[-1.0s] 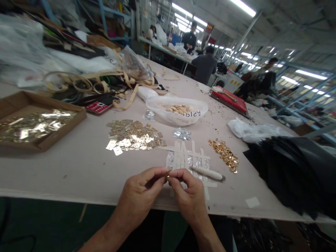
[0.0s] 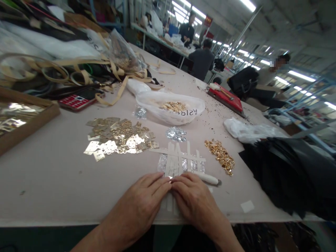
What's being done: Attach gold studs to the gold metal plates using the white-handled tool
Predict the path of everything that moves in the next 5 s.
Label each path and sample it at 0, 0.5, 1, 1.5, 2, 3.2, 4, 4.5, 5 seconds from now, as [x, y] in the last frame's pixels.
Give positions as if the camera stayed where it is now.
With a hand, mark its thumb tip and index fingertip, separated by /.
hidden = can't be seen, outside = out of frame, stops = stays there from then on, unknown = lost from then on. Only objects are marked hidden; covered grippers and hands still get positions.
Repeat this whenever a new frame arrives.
white-handled tool: [206, 178] [206, 178] [206, 178] [206, 178] [206, 178] [215, 168] [191, 182] [186, 175] [186, 180]
small silver washer: hidden hidden [185, 137] [186, 150] [170, 181] hidden hidden hidden hidden
left hand: [160, 194]/[174, 184] [158, 195]/[173, 186] [158, 194]/[173, 185] [160, 195]/[172, 188] [162, 198]/[173, 188] [161, 196]/[173, 186] [162, 197]/[172, 187] [162, 203]/[172, 191] [162, 202]/[172, 190]
right hand: [176, 191]/[167, 192] [187, 138]/[184, 136] [187, 139]/[185, 139] [186, 152]/[187, 151] [175, 180]/[168, 181] [212, 175]/[212, 168] [207, 164]/[205, 167] [201, 161]/[199, 158] [200, 164]/[197, 163]

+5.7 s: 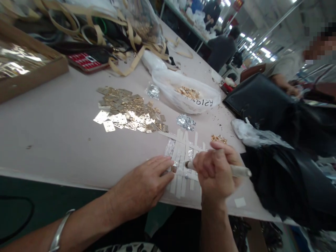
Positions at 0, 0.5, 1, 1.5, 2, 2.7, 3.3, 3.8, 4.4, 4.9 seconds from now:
white-handled tool: [218, 168] [220, 181] [228, 192] [208, 173] [201, 169] [198, 171] [222, 169] [214, 172] [218, 175] [218, 175]
left hand: [165, 182]/[174, 179] [175, 170]/[183, 171] [177, 192]/[174, 195] [171, 187]/[175, 186] [171, 188]/[177, 175] [170, 188]/[172, 182] [165, 181]/[166, 184] [172, 162]/[174, 163] [175, 167]/[176, 172] [193, 119]/[198, 122]
right hand: [210, 148]/[207, 146] [217, 161]/[211, 159] [230, 172]/[227, 171] [220, 157]/[220, 156] [215, 154]/[214, 154] [190, 155]/[190, 153] [204, 153]/[201, 150] [221, 165]/[217, 160] [230, 168]/[225, 166] [233, 169]/[229, 170]

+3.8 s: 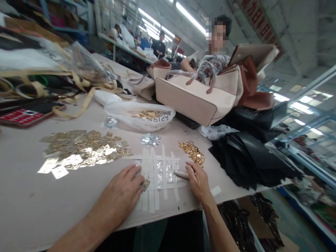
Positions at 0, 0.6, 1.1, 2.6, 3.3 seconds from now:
gold metal plate: hidden hidden hidden [77, 175] [128, 198]
gold stud: hidden hidden [200, 166] [197, 169] [125, 204]
left hand: [140, 184]/[143, 184] [144, 187]/[147, 192] [147, 139]/[153, 139] [59, 178]/[66, 172] [119, 199]/[131, 192]
right hand: [188, 168]/[185, 164] [200, 167]/[198, 166] [202, 167]/[202, 169] [197, 172]/[199, 169] [130, 203]/[124, 205]

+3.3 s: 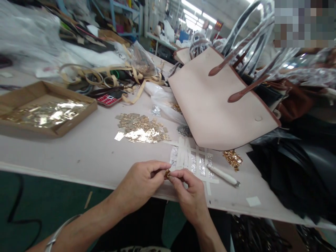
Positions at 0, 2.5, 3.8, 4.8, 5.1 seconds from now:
gold metal plate: [166, 174] hidden [176, 174] [179, 172] [180, 172]
small silver washer: hidden hidden hidden [191, 136] [194, 157]
beige handbag with brown handles: [220, 104] hidden [203, 80] [232, 105] [232, 105]
left hand: [165, 171]/[172, 169] [191, 145]/[191, 126] [188, 107]/[187, 99] [175, 177]/[182, 177] [173, 175]/[182, 176]

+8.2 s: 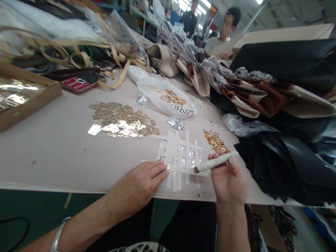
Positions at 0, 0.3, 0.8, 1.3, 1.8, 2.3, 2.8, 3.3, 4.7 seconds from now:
white-handled tool: [214, 163] [192, 168] [189, 167] [188, 161] [190, 163] [177, 157] [188, 162] [210, 178] [185, 170]
gold metal plate: [167, 168] [169, 169] [168, 168] [166, 167] [167, 168] [165, 167] [167, 166] hidden [163, 179]
left hand: [158, 179]/[169, 175] [161, 180]/[170, 174] [161, 180]/[170, 174] [163, 180]/[169, 175] [163, 182]/[169, 175] [161, 182]/[165, 178] [161, 176]/[169, 175] [174, 179]/[169, 176] [157, 191]/[165, 187]
right hand: [231, 157]/[227, 154] [216, 153]/[206, 163] [211, 153]/[205, 159] [206, 153]/[195, 158] [213, 152]/[200, 156] [180, 146]/[172, 153] [192, 146]/[184, 155] [221, 161]/[212, 169] [203, 150]/[197, 156]

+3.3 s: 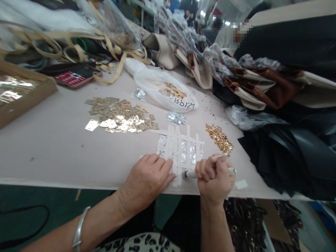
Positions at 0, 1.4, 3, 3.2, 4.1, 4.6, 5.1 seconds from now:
white-handled tool: [210, 173] [186, 166] [200, 162] [193, 162] stops
left hand: [173, 174]/[168, 171] [155, 187]/[164, 182] [158, 174]/[168, 170] [144, 158]/[153, 158] [136, 126]/[139, 129] [157, 123]/[158, 128] [154, 119]/[157, 117]
right hand: [221, 156]/[211, 164] [203, 144]/[197, 150] [184, 159]/[185, 156] [181, 161]/[183, 156] [194, 161]/[192, 156] [210, 159]/[206, 158] [227, 155]/[223, 154]

